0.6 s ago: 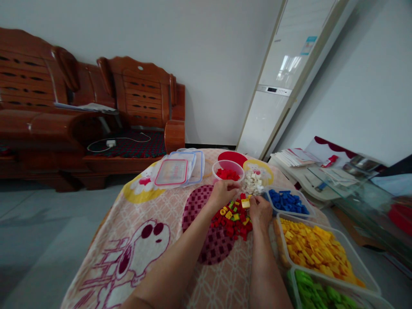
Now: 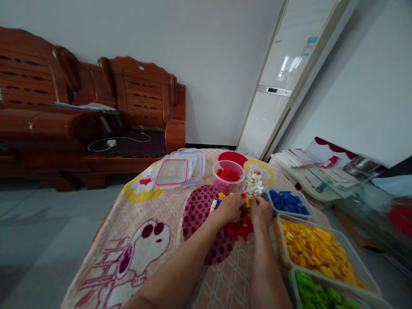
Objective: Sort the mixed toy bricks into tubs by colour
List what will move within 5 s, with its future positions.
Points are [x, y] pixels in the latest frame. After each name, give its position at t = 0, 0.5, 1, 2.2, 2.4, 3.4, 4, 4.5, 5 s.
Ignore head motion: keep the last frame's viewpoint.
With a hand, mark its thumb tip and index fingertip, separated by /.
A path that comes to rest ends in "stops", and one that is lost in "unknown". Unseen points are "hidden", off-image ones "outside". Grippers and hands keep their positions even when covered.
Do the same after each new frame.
small red toy brick: hidden [237, 188] [224, 176] hidden hidden hidden hidden hidden hidden
small red toy brick: hidden hidden hidden [241, 196] [232, 177] hidden hidden hidden hidden
left hand: [239, 210]/[243, 211] [234, 189]/[239, 187] [223, 178]/[224, 172] [238, 199]/[244, 194] [231, 182]/[232, 175] [227, 208]/[236, 207] [238, 205]/[242, 203] [241, 198]/[244, 198] [240, 203]/[243, 199]

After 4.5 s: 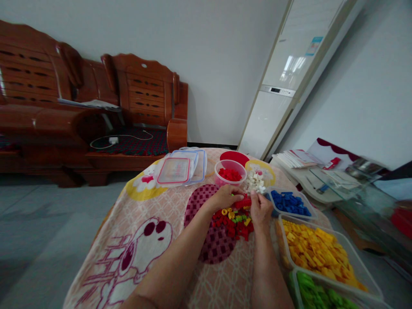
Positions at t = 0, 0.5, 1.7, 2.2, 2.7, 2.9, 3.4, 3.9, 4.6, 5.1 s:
left hand: [243, 198]/[246, 198] [242, 203]/[245, 199] [231, 203]/[223, 193] [223, 195]/[223, 193] [223, 197]/[221, 194] [226, 201]/[222, 193] [220, 193]/[221, 193] [225, 180]/[227, 169] [221, 197]/[221, 199] [222, 196]/[225, 196]

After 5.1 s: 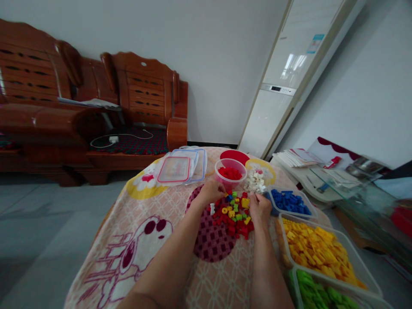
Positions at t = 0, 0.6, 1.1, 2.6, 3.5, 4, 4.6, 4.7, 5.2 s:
small red toy brick: [225, 195] [224, 174] hidden hidden hidden hidden hidden hidden hidden
left hand: [222, 195]/[225, 195] [224, 176]/[223, 174] [224, 181]/[225, 183] [230, 179]/[229, 178] [228, 179]/[227, 179] [227, 179]/[226, 182] [221, 203]/[224, 205] [221, 205]/[224, 206] [229, 195]/[231, 195]

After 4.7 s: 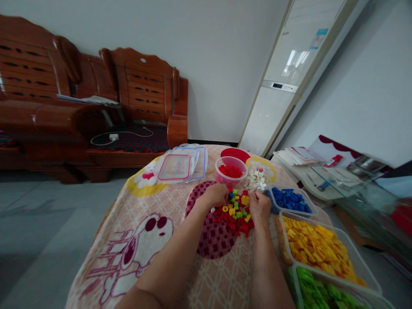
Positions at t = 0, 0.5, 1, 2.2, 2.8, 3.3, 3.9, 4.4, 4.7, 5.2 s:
small red toy brick: hidden [231, 189] [227, 173] hidden hidden hidden hidden hidden hidden hidden
left hand: [222, 202]/[225, 203] [229, 193]/[232, 193] [226, 174]/[226, 173] [218, 192]/[222, 191] [208, 209]/[214, 206] [209, 207]/[217, 205] [227, 177]/[230, 167] [210, 168]/[212, 165] [203, 168]/[205, 166] [203, 175]/[206, 173]
right hand: [251, 191]/[250, 201] [251, 191]/[250, 201] [251, 190]/[250, 201] [251, 191]/[250, 202] [251, 191]/[250, 201] [251, 191]/[250, 202] [252, 191]/[249, 200] [244, 202]/[246, 211] [248, 205]/[248, 214] [240, 193]/[240, 201]

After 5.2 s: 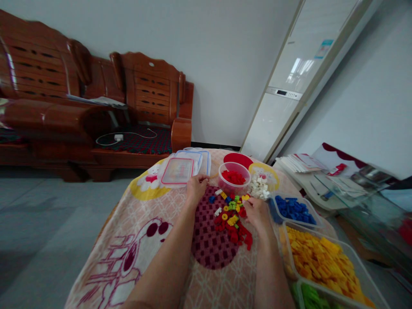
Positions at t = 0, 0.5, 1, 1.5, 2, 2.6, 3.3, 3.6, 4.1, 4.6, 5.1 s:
red toy brick: hidden hidden hidden hidden [231, 200] [228, 194] [226, 194] [241, 182] hidden hidden hidden
small red toy brick: hidden hidden hidden hidden hidden hidden hidden hidden hidden [241, 215] [242, 186]
left hand: [206, 180]/[209, 178] [211, 183]/[214, 182] [213, 187]/[217, 187] [217, 189]/[219, 189] [217, 189]/[219, 189] [228, 198]/[228, 197] [226, 187]/[227, 190] [214, 184]/[215, 189] stops
right hand: [244, 201]/[243, 209] [247, 201]/[248, 208] [240, 201]/[242, 206] [240, 202]/[241, 205] [234, 202]/[231, 200] [228, 196]/[229, 193] [232, 196]/[231, 194] [242, 185]/[245, 181] [243, 205]/[245, 209] [242, 217]/[241, 217] [245, 187]/[244, 184]

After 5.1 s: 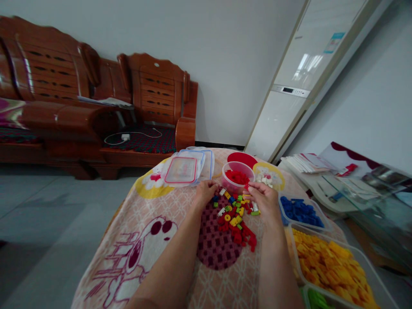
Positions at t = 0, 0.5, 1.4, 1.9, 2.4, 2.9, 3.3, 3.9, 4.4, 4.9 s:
small red toy brick: hidden hidden hidden hidden hidden hidden hidden hidden [256, 225] [246, 200]
left hand: [217, 185]/[219, 189] [218, 186]/[219, 189] [224, 201]/[224, 200] [237, 195]/[238, 189] [247, 232]/[250, 239] [249, 249]/[253, 248] [242, 216]/[246, 219] [243, 213]/[247, 215] [224, 185]/[227, 188] [214, 183]/[216, 183]
right hand: [249, 187]/[248, 184] [253, 185]/[251, 182] [240, 193]/[238, 192] [241, 189]/[240, 184] [254, 184]/[256, 171] [260, 183]/[258, 174] [253, 188]/[249, 185] [256, 196]/[254, 201] [255, 222]/[258, 220] [248, 200]/[248, 199]

